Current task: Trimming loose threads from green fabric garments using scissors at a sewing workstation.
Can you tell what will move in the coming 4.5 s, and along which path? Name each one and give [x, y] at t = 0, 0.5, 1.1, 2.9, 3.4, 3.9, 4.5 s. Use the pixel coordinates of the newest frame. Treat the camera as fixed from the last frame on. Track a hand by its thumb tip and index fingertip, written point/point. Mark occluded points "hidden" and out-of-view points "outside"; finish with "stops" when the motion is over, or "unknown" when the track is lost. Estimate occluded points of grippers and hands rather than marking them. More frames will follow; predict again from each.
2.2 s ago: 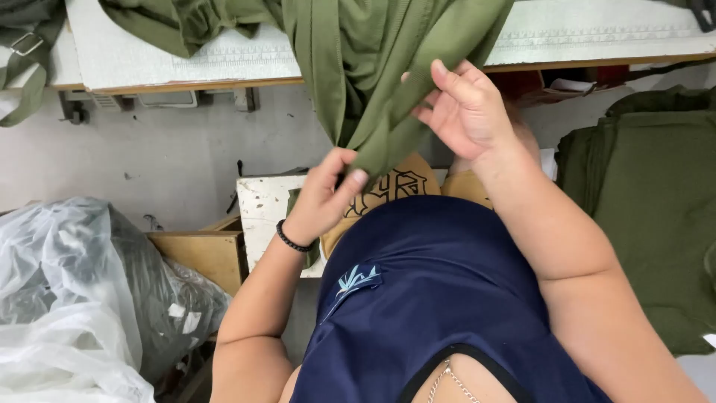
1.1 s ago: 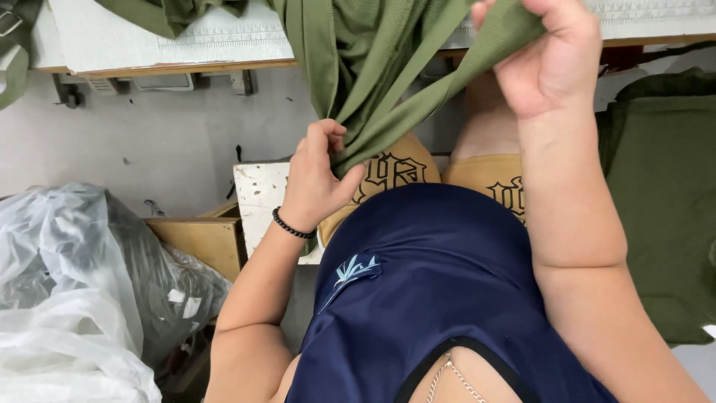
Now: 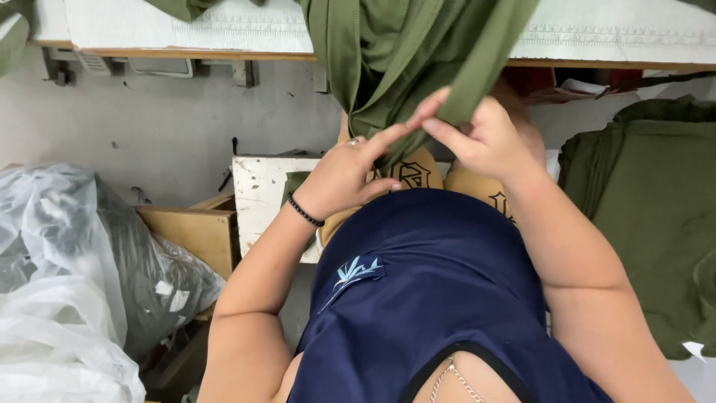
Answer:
olive green shirt: [397, 56] outside outside hidden hidden outside outside
left hand: [401, 184]/[404, 124] [429, 130]/[429, 86] [511, 45]/outside unknown
right hand: [424, 123]/[418, 117] [452, 88]/[465, 44] [507, 25]/[512, 10] outside outside outside outside

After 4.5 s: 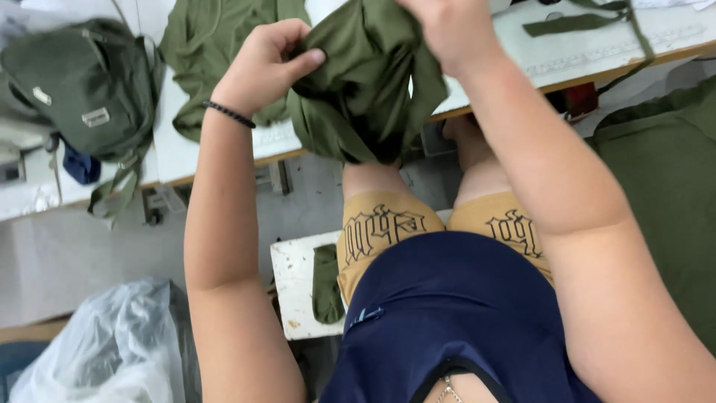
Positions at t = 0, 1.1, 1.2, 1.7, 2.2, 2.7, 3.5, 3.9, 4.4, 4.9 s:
olive green shirt: [347, 84] [361, 242] [364, 240] [373, 246] [374, 247] [374, 242] stops
black thread snips: hidden [423, 256] [412, 257] [402, 270] [398, 280] [426, 224] [441, 221] [437, 211] [442, 203] [441, 203]
left hand: [321, 51]/[310, 57] [381, 280]/[385, 275] [381, 281]/[385, 275] [378, 279]/[382, 274] [376, 282]/[382, 276] [349, 281]/[348, 281] [329, 271]/[334, 265] [319, 261]/[327, 268] [328, 262]/[330, 279] [334, 258]/[334, 265]
right hand: outside/[418, 12] [401, 253]/[416, 253] [398, 265]/[411, 264] [404, 275]/[398, 269] [397, 287]/[389, 273] [423, 240]/[412, 231] [430, 218]/[441, 220] [423, 215]/[437, 214] [430, 214]/[442, 211] [427, 218]/[440, 209]

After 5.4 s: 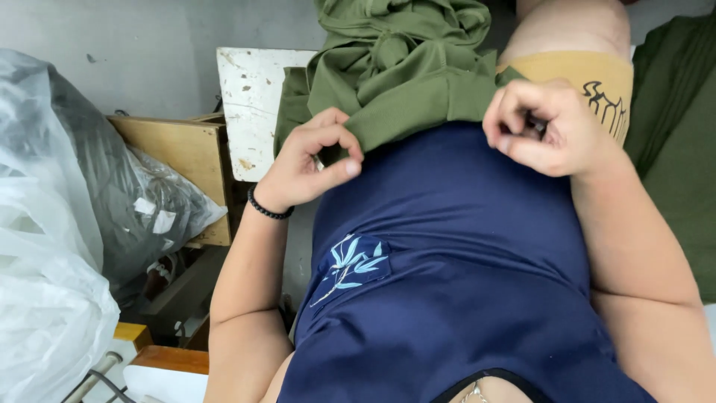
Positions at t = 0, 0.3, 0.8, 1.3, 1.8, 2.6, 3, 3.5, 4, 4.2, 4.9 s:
olive green shirt: [403, 73] [381, 56] [378, 70] [402, 78] [417, 82] [414, 85] [417, 79] [421, 79] [404, 90] [395, 82] [398, 82]
black thread snips: [535, 123] [449, 84] [562, 69] [559, 97] [463, 173] [458, 169] [460, 167] [483, 158] [487, 86] [507, 68] [501, 96]
left hand: [362, 162]/[355, 155] [369, 148]/[378, 126] [390, 148]/[393, 131] [428, 151]/[433, 140] [412, 155]/[415, 145] [417, 158]/[423, 149] [417, 159]/[422, 150] [425, 168]/[427, 160] [384, 161]/[388, 152] [321, 133]/[328, 124] [418, 146]/[418, 137]
right hand: [497, 132]/[526, 128] [424, 103]/[434, 83] [501, 80]/[530, 82] [519, 95]/[535, 80] [456, 175]/[439, 154] [451, 170]/[439, 152] [450, 167]/[440, 152] [454, 165]/[444, 159] [459, 114]/[441, 90] [471, 106]/[470, 89] [460, 125]/[468, 95]

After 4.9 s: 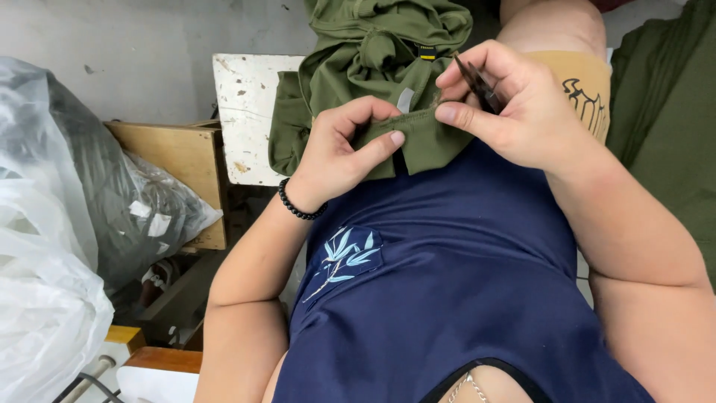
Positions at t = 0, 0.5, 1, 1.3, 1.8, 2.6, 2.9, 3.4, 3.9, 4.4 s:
olive green shirt: [380, 73] [390, 70] [393, 71] [395, 68] [396, 67] [395, 72] [392, 70] [393, 71] [396, 65] [391, 45]
black thread snips: [477, 84] [438, 124] [433, 131] [433, 129] [437, 126] [449, 125] [470, 111] [466, 114] [462, 120] [462, 67]
left hand: [401, 134]/[401, 125] [389, 120]/[398, 112] [392, 127]/[398, 116] [394, 129]/[399, 116] [396, 128]/[400, 117] [420, 145]/[416, 139] [415, 140]/[415, 131] [414, 142]/[417, 134] [408, 140]/[428, 127] [398, 125]/[413, 112]
right hand: [441, 113]/[446, 85] [430, 131]/[417, 107] [426, 139]/[416, 113] [427, 137]/[417, 113] [429, 122]/[423, 128] [436, 131]/[441, 131] [439, 125]/[442, 129] [440, 136]/[440, 140] [433, 135]/[433, 132] [434, 86]/[438, 87]

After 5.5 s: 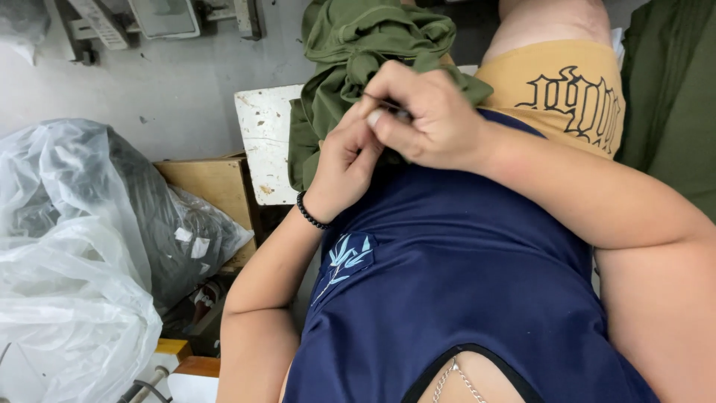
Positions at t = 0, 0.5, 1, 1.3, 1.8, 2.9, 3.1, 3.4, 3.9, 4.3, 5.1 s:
olive green shirt: [375, 54] [386, 89] [364, 87] [355, 89] [352, 95] [365, 84] stops
black thread snips: [392, 109] [413, 113] [431, 116] [431, 101] [396, 141] [391, 142] [394, 139] [398, 134] [394, 141] [400, 141] [412, 140]
left hand: [384, 127]/[377, 146] [362, 152]/[357, 151] [367, 157]/[362, 154] [362, 150]/[365, 150] [365, 148]/[367, 140] [371, 145]/[376, 138] [377, 144]/[379, 136] [372, 140]/[377, 133] [374, 144]/[377, 135] [375, 146]/[379, 139] [375, 141]/[383, 136]
right hand: [376, 112]/[375, 107] [485, 7]/[500, 35] [396, 134]/[404, 130] [398, 122]/[403, 123] [395, 148]/[379, 130] [399, 130]/[395, 156] [400, 131]/[399, 149] [401, 134]/[393, 131] [396, 148]/[386, 128] [395, 148]/[390, 130] [391, 137]/[396, 150]

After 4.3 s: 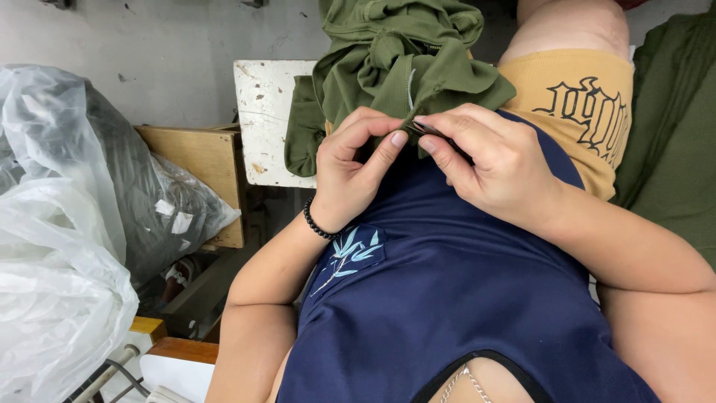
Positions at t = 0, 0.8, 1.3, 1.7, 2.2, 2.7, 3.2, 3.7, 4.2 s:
olive green shirt: [405, 67] [407, 66] [404, 66] [410, 67] [410, 67] [396, 50] [414, 39] [406, 46] [412, 45]
black thread snips: [432, 133] [446, 134] [466, 130] [447, 147] [451, 141] [470, 82] [444, 126] [462, 125] [420, 112]
left hand: [402, 135]/[405, 129] [404, 131]/[413, 126] [421, 147]/[415, 140] [429, 154]/[421, 147] [425, 153]/[420, 143] [388, 128]/[394, 112] [404, 129]/[386, 112] [409, 129]/[418, 118] [396, 121]/[401, 128]
right hand: [426, 141]/[422, 121] [425, 128]/[426, 143] [446, 132]/[446, 126] [446, 135]/[443, 133] [444, 135]/[443, 134] [437, 96]/[435, 97] [433, 120]/[420, 87] [437, 123]/[435, 122] [404, 117]/[402, 119]

